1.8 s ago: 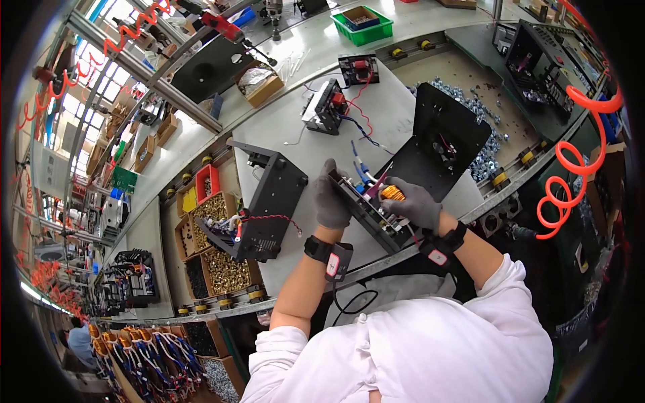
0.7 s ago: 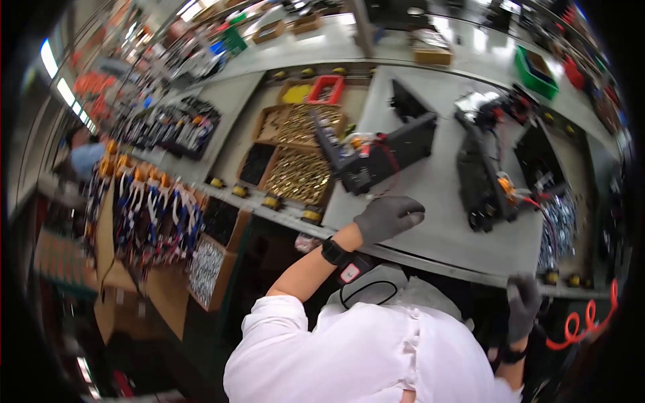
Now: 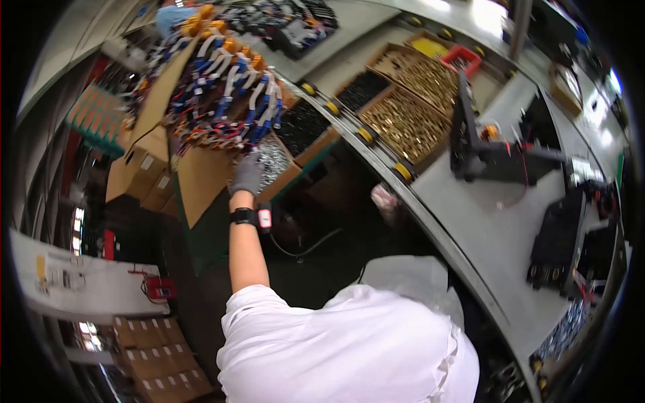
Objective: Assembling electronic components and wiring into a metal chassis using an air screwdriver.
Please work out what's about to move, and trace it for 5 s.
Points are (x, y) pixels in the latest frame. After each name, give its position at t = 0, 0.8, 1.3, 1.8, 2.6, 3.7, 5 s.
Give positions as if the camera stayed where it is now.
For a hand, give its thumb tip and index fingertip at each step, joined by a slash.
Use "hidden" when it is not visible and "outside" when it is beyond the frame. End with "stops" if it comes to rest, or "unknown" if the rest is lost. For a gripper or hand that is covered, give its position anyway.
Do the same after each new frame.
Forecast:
air screwdriver with orange hose: hidden (495, 369) (502, 287) (501, 286) (491, 269) (480, 246) (489, 248)
left hand: (260, 164)/(258, 153) (396, 184)/(403, 175) (470, 198)/(473, 188) (481, 196)/(488, 198) (483, 192)/(480, 198) (508, 135)/(483, 129) (517, 130)/(508, 111)
right hand: (499, 361)/(512, 352) outside/(511, 362) (498, 308)/(503, 277) (497, 324)/(500, 275) (481, 303)/(499, 249) (471, 271)/(487, 226) (483, 271)/(490, 233)

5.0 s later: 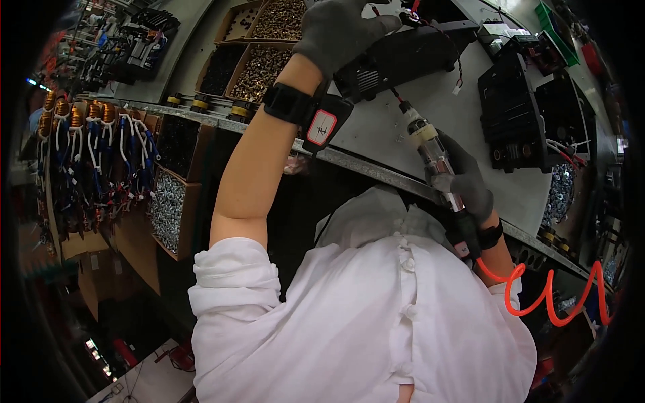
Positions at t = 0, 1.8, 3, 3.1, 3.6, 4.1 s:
black metal chassis: (403, 50) (414, 40) (398, 42) (394, 40) (399, 46) (401, 47)
left hand: (400, 16)/(381, 2) (370, 30)/(370, 21) (353, 36)/(356, 20) (351, 35)/(353, 20) (359, 29)/(351, 24) (360, 29)/(358, 21)
right hand: (439, 185)/(426, 139) (457, 200)/(437, 139) (444, 186)/(430, 129) (444, 187)/(427, 130) (442, 187)/(423, 129) (435, 186)/(418, 127)

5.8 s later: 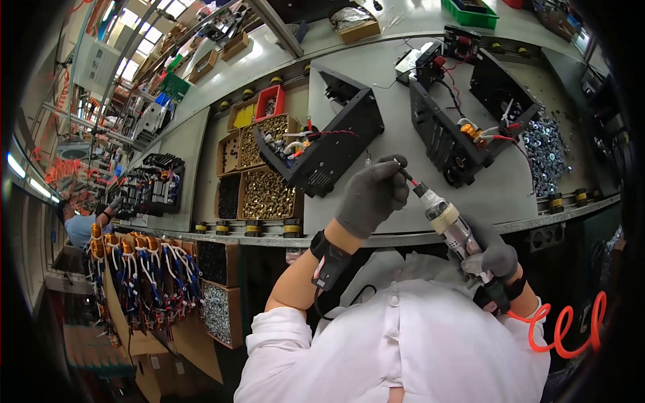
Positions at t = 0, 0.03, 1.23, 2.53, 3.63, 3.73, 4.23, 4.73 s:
black metal chassis: (466, 126) (466, 126) (487, 127) stops
air screwdriver with orange hose: (453, 232) (456, 231) (499, 226) (491, 241) (492, 238) (494, 239) (500, 239) (511, 226)
left hand: (389, 163)/(401, 161) (393, 162)/(404, 159) (486, 113)/(470, 108) (398, 170)/(399, 159) (437, 151)/(449, 149) (443, 150)/(454, 149) (463, 150)/(468, 150) (467, 101)/(465, 93)
right hand: (469, 270)/(441, 225) (470, 271)/(443, 224) (498, 247)/(482, 221) (497, 261)/(479, 239) (495, 273)/(470, 229) (497, 275)/(474, 230) (499, 272)/(481, 231) (512, 249)/(495, 229)

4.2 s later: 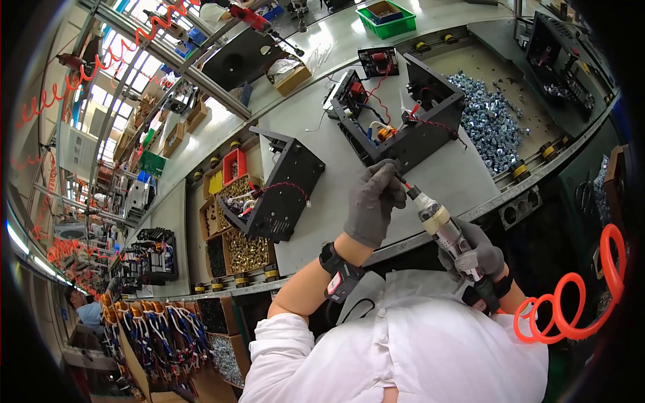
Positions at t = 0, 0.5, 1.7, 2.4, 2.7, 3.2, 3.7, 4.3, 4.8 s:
black metal chassis: (406, 126) (410, 131) (415, 129) (410, 128) (389, 128) (434, 153) (405, 151) (403, 144) (403, 144)
air screwdriver with orange hose: (446, 234) (458, 217) (491, 247) (517, 233) (523, 235) hidden hidden hidden hidden
left hand: (387, 164)/(396, 161) (382, 117)/(380, 110) (404, 149)/(402, 134) (377, 120)/(373, 124) (405, 135)/(399, 145) (391, 206)/(392, 190) (337, 239)/(330, 228) (353, 241)/(353, 232) (345, 235)/(343, 229)
right hand: (460, 264)/(434, 231) (470, 238)/(451, 224) (509, 265)/(483, 242) (528, 216)/(516, 223) (499, 224)/(493, 214) (484, 127)/(471, 121) (421, 151)/(412, 139) (249, 209)/(259, 167) (261, 209)/(264, 196)

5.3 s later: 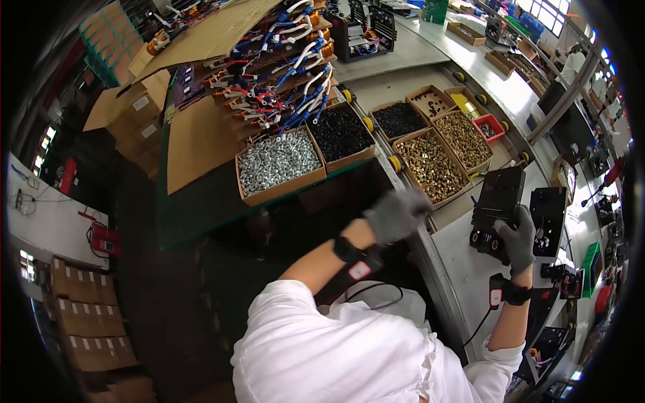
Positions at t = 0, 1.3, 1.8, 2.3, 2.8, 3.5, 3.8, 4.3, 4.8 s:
black metal chassis: (514, 217) (518, 254) (499, 264) (510, 291) (510, 291) (510, 291) (510, 291) (510, 291) (506, 285)
circuit module with heatsink and wires: (554, 272) (554, 272) (554, 272) (554, 272) (553, 270) (598, 272) (584, 251) (581, 239) (566, 162)
left hand: (419, 217)/(426, 209) (464, 280)/(477, 280) (309, 155)/(303, 139) (510, 271)/(513, 267) (507, 266)/(508, 263) (571, 228)/(568, 221) (596, 223)/(594, 230) (603, 218)/(604, 226) (575, 173)/(570, 157)
right hand: (500, 223)/(504, 210) (522, 285)/(539, 269) (508, 304)/(521, 285) (581, 311)/(592, 291) (548, 287)/(560, 267) (598, 289)/(599, 279) (588, 272)/(590, 254) (583, 277)/(594, 263) (540, 266)/(553, 244)

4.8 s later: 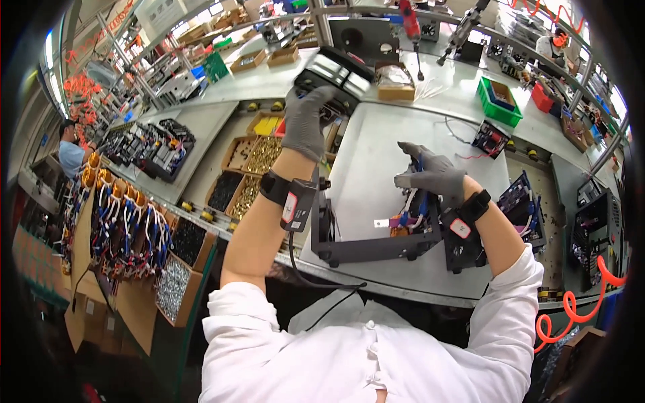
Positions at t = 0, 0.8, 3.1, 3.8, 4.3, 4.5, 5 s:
black metal chassis: (378, 230) (378, 238) (341, 200) stops
circuit module with heatsink and wires: (333, 86) (359, 232) (347, 199) stops
circuit module with heatsink and wires: (490, 139) (490, 139) (481, 157) (498, 196) (479, 244) (484, 236) (484, 236)
left hand: (328, 90)/(321, 81) (375, 234)/(369, 215) (416, 147)/(441, 127) (496, 201)/(492, 170) (497, 244)/(490, 240) (520, 170)/(521, 174) (486, 247)/(504, 196)
right hand: (405, 177)/(409, 143) (404, 178)/(403, 157) (514, 161)/(524, 128) (537, 242)/(534, 235) (510, 219)/(516, 212) (533, 182)/(530, 167) (542, 75)/(546, 73)

